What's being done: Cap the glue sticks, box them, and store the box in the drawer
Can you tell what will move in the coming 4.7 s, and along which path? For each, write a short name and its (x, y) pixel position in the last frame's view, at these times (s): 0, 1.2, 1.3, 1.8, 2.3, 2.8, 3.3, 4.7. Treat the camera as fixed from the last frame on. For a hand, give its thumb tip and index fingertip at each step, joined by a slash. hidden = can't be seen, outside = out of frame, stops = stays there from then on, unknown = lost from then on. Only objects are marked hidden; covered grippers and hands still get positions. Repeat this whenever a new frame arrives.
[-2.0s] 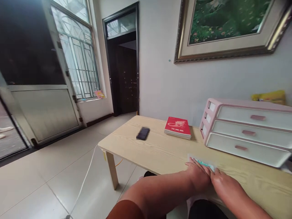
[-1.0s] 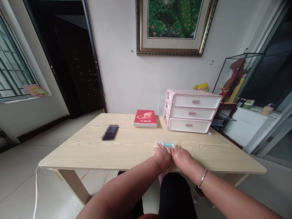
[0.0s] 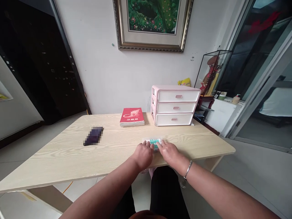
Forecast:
clear plastic hinged box: (154, 144) (159, 131) (160, 130) (156, 130) (156, 129) (157, 130) (156, 130) (154, 122)
green and white glue stick: (154, 141) (154, 141) (154, 141) (154, 141) (161, 138) (160, 138) (159, 140) (153, 134)
left hand: (150, 154)/(152, 146) (152, 127)/(150, 127) (152, 129)/(150, 128) (149, 136)/(153, 134) (156, 139)/(154, 138) (152, 139)/(156, 136) (151, 136)/(155, 134) (155, 130)/(156, 126)
right hand: (160, 149)/(157, 143) (167, 123)/(166, 128) (168, 124)/(168, 125) (164, 137)/(162, 135) (162, 138)/(162, 136) (161, 137)/(161, 135) (158, 136)/(156, 135) (154, 126)/(152, 123)

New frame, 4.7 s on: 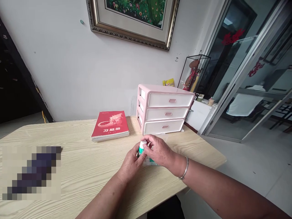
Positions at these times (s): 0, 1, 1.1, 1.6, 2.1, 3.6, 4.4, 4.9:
clear plastic hinged box: (151, 159) (151, 159) (151, 159) (151, 159) (154, 154) (170, 144) stops
green and white glue stick: hidden hidden hidden (152, 159) (154, 148) hidden (115, 149) (117, 147)
green and white glue stick: hidden (150, 150) (147, 151) (135, 149) (132, 149) hidden (114, 143) (115, 142)
green and white glue stick: (142, 148) (139, 152) (139, 152) (129, 149) (127, 149) (121, 145) (115, 139) (113, 139)
left hand: (147, 151)/(148, 142) (144, 145)/(144, 145) (143, 145)/(144, 145) (137, 147)/(135, 143) (134, 146)/(132, 143) (118, 153)/(121, 139) (114, 154)/(114, 140) (115, 152)/(116, 147)
right hand: (145, 144)/(142, 139) (144, 144)/(144, 148) (142, 143)/(141, 148) (156, 163)/(154, 161) (150, 150)/(154, 151) (167, 151)/(162, 150) (126, 148)/(122, 143) (127, 147)/(123, 144)

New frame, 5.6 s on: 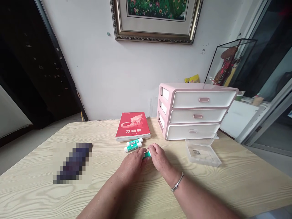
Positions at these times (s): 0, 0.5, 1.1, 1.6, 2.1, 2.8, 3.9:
green and white glue stick: (146, 155) (151, 159) (143, 157) (143, 155) (142, 150) stops
green and white glue stick: (133, 147) (133, 147) (133, 147) (133, 147) (135, 146) (149, 155) (147, 160)
small white glue cap: hidden hidden (162, 145) (162, 149) hidden hidden (163, 151)
left hand: (148, 158)/(147, 156) (151, 155)/(149, 164) (143, 159)/(142, 158) (142, 155)/(142, 150) (131, 150)/(130, 146) (147, 157)/(147, 152) (147, 162)/(147, 157)
right hand: (151, 145)/(148, 150) (152, 148)/(147, 150) (162, 142)/(161, 140) (163, 150)/(160, 146) (159, 145)/(157, 142) (153, 142)/(154, 150) (166, 140)/(165, 139)

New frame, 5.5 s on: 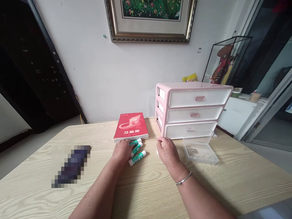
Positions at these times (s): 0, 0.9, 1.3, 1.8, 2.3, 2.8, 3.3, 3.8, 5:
green and white glue stick: (136, 150) (136, 150) (136, 150) (136, 150) (148, 153) (146, 158) (137, 149) (136, 149) (128, 150)
green and white glue stick: (137, 158) (137, 158) (137, 158) (137, 158) (137, 158) (148, 164) (137, 153) (138, 152) (128, 154)
green and white glue stick: (136, 143) (151, 154) (148, 161) (136, 146) (142, 150) (143, 152) (136, 144) (136, 144) (133, 142)
small white glue cap: hidden hidden hidden (166, 138) (164, 139) (167, 138) (168, 151) hidden hidden
right hand: (161, 141)/(156, 139) (155, 146)/(150, 146) (156, 148)/(152, 150) (167, 137)/(164, 137) (165, 137)/(162, 140) (167, 137)/(165, 139) (170, 154)/(165, 149) (163, 146)/(162, 142) (151, 130)/(152, 166)

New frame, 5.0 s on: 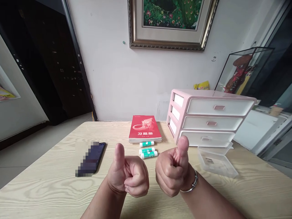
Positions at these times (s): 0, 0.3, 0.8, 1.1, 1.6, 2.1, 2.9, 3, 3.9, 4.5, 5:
left hand: (119, 142)/(125, 180) (121, 139)/(126, 174) (123, 139)/(128, 172) (125, 136)/(131, 166) (121, 145)/(130, 186) (118, 117)/(131, 163) (132, 118)/(139, 149) (131, 119)/(139, 151) (132, 130)/(139, 158) (129, 134)/(139, 163) (138, 127)/(140, 154)
right hand: (177, 134)/(181, 168) (175, 133)/(178, 165) (170, 134)/(172, 164) (170, 132)/(172, 160) (179, 140)/(182, 179) (179, 122)/(181, 158) (172, 117)/(174, 144) (173, 118)/(174, 146) (177, 127)/(175, 156) (184, 130)/(181, 161) (173, 128)/(173, 152)

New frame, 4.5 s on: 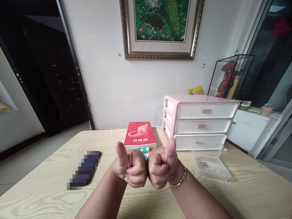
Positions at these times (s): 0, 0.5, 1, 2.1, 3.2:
small white glue cap: hidden hidden (166, 163) (164, 153) (154, 160)
left hand: (117, 140)/(127, 169) (127, 133)/(129, 160) (142, 157)/(142, 159) (147, 167)/(147, 162) (151, 165)/(152, 162)
right hand: (169, 134)/(167, 164) (159, 133)/(161, 157) (168, 145)/(168, 151) (164, 152)/(164, 151) (156, 161)/(152, 155)

